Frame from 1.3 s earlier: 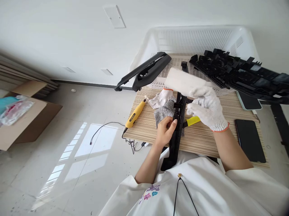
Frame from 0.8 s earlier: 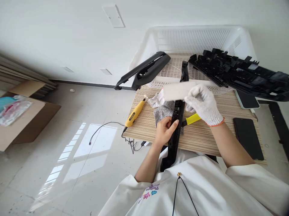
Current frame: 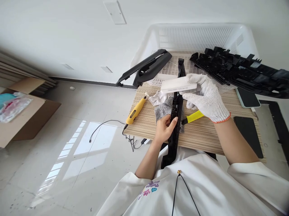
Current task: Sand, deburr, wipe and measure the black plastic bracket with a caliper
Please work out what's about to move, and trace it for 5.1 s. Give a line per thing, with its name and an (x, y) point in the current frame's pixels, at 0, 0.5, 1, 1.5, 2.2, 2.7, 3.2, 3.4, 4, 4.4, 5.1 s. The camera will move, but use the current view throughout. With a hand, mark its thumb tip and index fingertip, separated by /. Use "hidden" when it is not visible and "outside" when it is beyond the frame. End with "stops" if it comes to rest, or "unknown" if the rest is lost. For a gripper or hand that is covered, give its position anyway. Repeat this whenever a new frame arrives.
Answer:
long black plastic bracket: (177, 112) (177, 112) (177, 112) (175, 111) (175, 111) (176, 110) (175, 108) (177, 106) (176, 102) (177, 105) (179, 102)
white and gray sanding block: (179, 85) (179, 89) (179, 92) (181, 92) (175, 90) (191, 92) (195, 110) (180, 121) (179, 104) (176, 120) (171, 114)
left hand: (177, 118)/(167, 125) (177, 118)/(167, 125) (177, 118)/(167, 126) (176, 117)/(168, 125) (176, 116)/(170, 125) (176, 117)/(170, 125) (173, 126)/(172, 119) (178, 134)/(176, 128) (181, 123)/(179, 124) (183, 123)/(183, 130) (184, 125)/(181, 125)
right hand: (183, 95)/(187, 81) (184, 87)/(187, 90) (180, 92)/(181, 90) (181, 94)/(186, 98) (174, 95)/(177, 96) (189, 100)/(187, 92) (197, 122)/(201, 106) (183, 123)/(184, 118) (178, 115)/(177, 109) (180, 125)/(176, 114) (173, 115)/(176, 119)

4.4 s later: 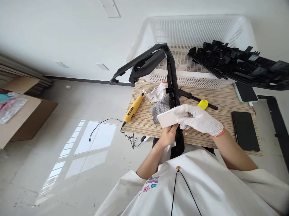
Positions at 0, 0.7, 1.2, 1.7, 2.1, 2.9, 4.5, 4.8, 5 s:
long black plastic bracket: (174, 101) (176, 99) (179, 98) (173, 83) (178, 79) (176, 79) (177, 76) (177, 73) (177, 78)
white and gray sanding block: (173, 116) (168, 110) (173, 107) (185, 98) (177, 97) (187, 92) (177, 97) (175, 98) (175, 97)
left hand: (181, 119)/(181, 126) (182, 121)/(178, 122) (185, 126)/(181, 123) (180, 119)/(179, 116) stops
right hand: (177, 120)/(173, 110) (170, 111)/(174, 115) (174, 111)/(174, 111) (186, 107)/(185, 95) (176, 110)/(179, 103) (185, 96)/(184, 89) (178, 97)/(179, 102) (177, 97)/(176, 101) (176, 98)/(174, 101)

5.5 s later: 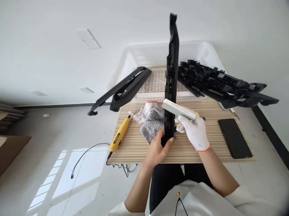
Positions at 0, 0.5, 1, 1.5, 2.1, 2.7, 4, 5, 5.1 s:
long black plastic bracket: (171, 84) (168, 90) (165, 95) (166, 92) (161, 99) (170, 98) (160, 91) (158, 95) (159, 94)
white and gray sanding block: (179, 111) (198, 128) (198, 133) (193, 137) (183, 140) (187, 142) (167, 108) (169, 115) (170, 114)
left hand: (172, 139)/(168, 129) (173, 137)/(169, 130) (174, 139)/(169, 132) stops
right hand: (177, 117)/(174, 109) (202, 136)/(202, 122) (202, 145)/(199, 133) (200, 142)/(197, 136) (183, 147)/(179, 130) (188, 149)/(184, 132) (165, 122)/(164, 116) (167, 123)/(167, 119) (167, 123)/(167, 118)

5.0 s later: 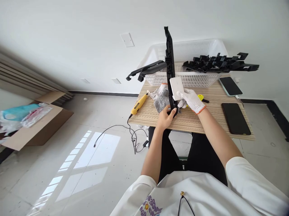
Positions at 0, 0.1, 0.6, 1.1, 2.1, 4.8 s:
long black plastic bracket: (171, 72) (171, 71) (170, 72) (174, 75) (173, 71) (176, 83)
white and gray sanding block: (177, 88) (178, 88) (175, 95) (176, 96) (177, 96) (185, 94)
left hand: (176, 108)/(175, 107) (176, 108)/(175, 107) (176, 109)/(174, 107) (178, 110)/(175, 108) (176, 109)/(174, 107) (182, 111)/(184, 106)
right hand: (175, 92)/(175, 94) (175, 92)/(175, 94) (175, 95)/(178, 99) (176, 99)/(178, 97) (176, 98)/(177, 99) (183, 99)/(182, 101)

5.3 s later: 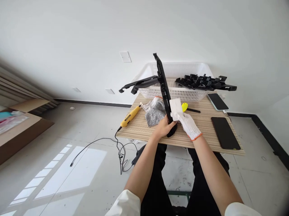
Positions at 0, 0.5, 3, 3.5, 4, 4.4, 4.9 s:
long black plastic bracket: (165, 95) (165, 93) (170, 97) (171, 98) (169, 101) (170, 101) (167, 104)

